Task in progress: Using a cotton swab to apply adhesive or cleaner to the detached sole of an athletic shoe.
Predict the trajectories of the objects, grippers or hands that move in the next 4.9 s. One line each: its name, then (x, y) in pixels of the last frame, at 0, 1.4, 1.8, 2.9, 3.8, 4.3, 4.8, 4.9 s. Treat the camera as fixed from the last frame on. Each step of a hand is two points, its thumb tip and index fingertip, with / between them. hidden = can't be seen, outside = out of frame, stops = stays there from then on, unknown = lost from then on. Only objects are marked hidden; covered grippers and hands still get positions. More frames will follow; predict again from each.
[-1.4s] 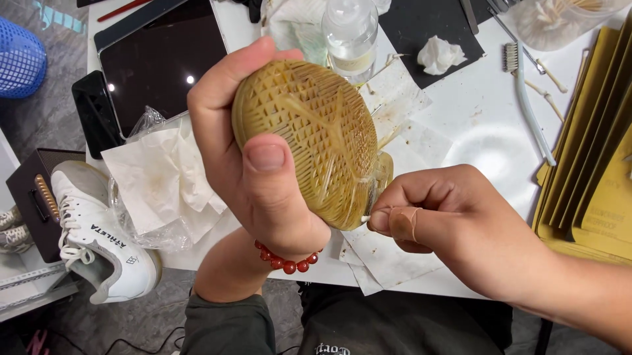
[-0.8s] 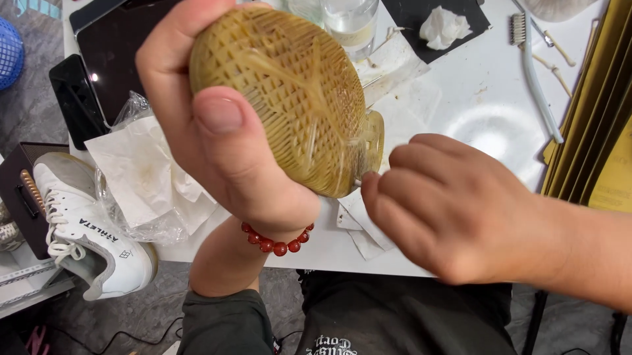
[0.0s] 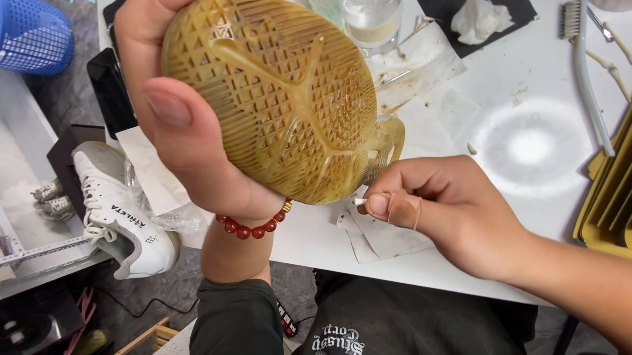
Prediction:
athletic shoe with tan rubber sole: (281, 99) (279, 149) (289, 147) (289, 143) (291, 148) (285, 139) (277, 129) (277, 129)
cotton swab: (360, 201) (353, 228) (352, 230) (354, 225) (355, 227) (363, 237) (364, 204) (364, 205)
left hand: (305, 168)/(305, 136) (178, 176)/(221, 71) (197, 161)/(234, 74) (190, 150)/(224, 52) (221, 151)/(227, 59) (212, 122)/(218, 49) (202, 106)/(196, 51) (204, 108)/(195, 52)
right hand: (384, 204)/(372, 211) (365, 227)/(361, 214) (354, 223)/(358, 215) (373, 228)/(364, 214) (369, 239)/(359, 221) (375, 229)/(369, 227) (376, 196)/(374, 194) (377, 196)/(373, 195)

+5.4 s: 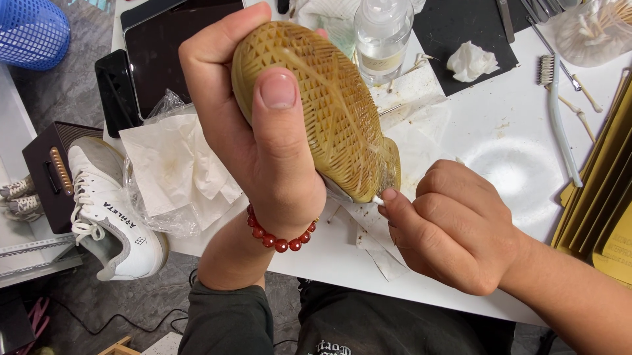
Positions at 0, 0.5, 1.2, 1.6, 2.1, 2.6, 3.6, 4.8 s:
cotton swab: (379, 201) (380, 202) (379, 205) (380, 203) (375, 205) (398, 191) (380, 204) (388, 191)
left hand: (275, 85)/(265, 42) (277, 87)/(265, 44) (280, 90)/(265, 48) (279, 93)/(265, 47) (285, 97)/(269, 45) (270, 86)/(264, 42) (284, 99)/(269, 47) (256, 95)/(259, 44)
right hand: (386, 189)/(387, 186) (382, 193)/(393, 198) (393, 198)/(391, 190) (389, 197)/(392, 189) (389, 206)/(396, 195) (406, 194)/(414, 189) (391, 209)/(399, 201) (402, 200)/(408, 203)

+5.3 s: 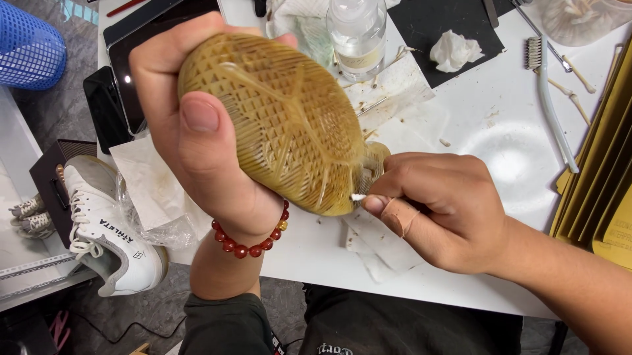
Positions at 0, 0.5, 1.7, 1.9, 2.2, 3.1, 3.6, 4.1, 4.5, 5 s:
athletic shoe with tan rubber sole: (281, 123) (294, 134) (297, 137) (292, 133) (285, 131) (291, 142) (298, 131) (299, 137) (299, 134) (301, 142)
cotton swab: (358, 197) (348, 227) (353, 221) (356, 218) (381, 196) (346, 213) (356, 214) (382, 181) (365, 205) (350, 219)
left hand: (193, 114)/(216, 49) (228, 155)/(230, 56) (228, 136)/(231, 65) (222, 118)/(227, 58) (225, 104)/(227, 49) (250, 127)/(240, 75) (267, 134)/(241, 73) (259, 117)/(237, 66) (245, 114)/(236, 69) (235, 132)/(242, 64)
right hand: (373, 208)/(381, 213) (366, 231)/(362, 224) (372, 226)/(369, 212) (384, 228)/(373, 207) (388, 205)/(388, 195) (371, 227)/(355, 210) (370, 225)/(370, 226) (389, 203)/(387, 206) (382, 208)/(379, 192) (360, 226)/(364, 211)

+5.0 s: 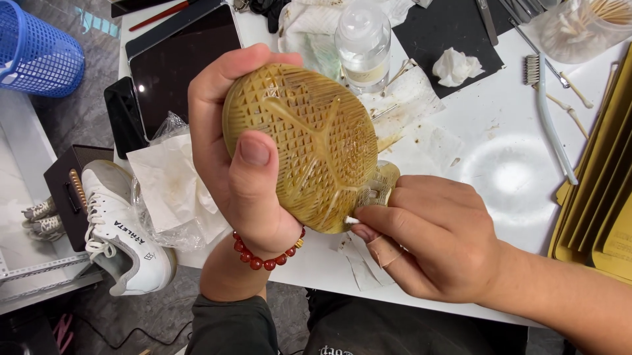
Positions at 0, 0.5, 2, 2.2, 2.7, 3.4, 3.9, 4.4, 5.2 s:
left hand: (250, 138)/(256, 78) (269, 154)/(262, 96) (261, 137)/(257, 90) (256, 136)/(256, 92) (247, 142)/(252, 87) (260, 155)/(259, 101) (253, 139)/(259, 92) (240, 128)/(254, 83) (266, 151)/(270, 96)
right hand: (362, 228)/(366, 213) (372, 231)/(368, 216) (372, 220)/(358, 202) (373, 210)/(364, 199) (369, 224)/(364, 206) (356, 222)/(354, 215) (363, 219)/(364, 210) (362, 217)/(355, 197) (357, 238)/(350, 220)

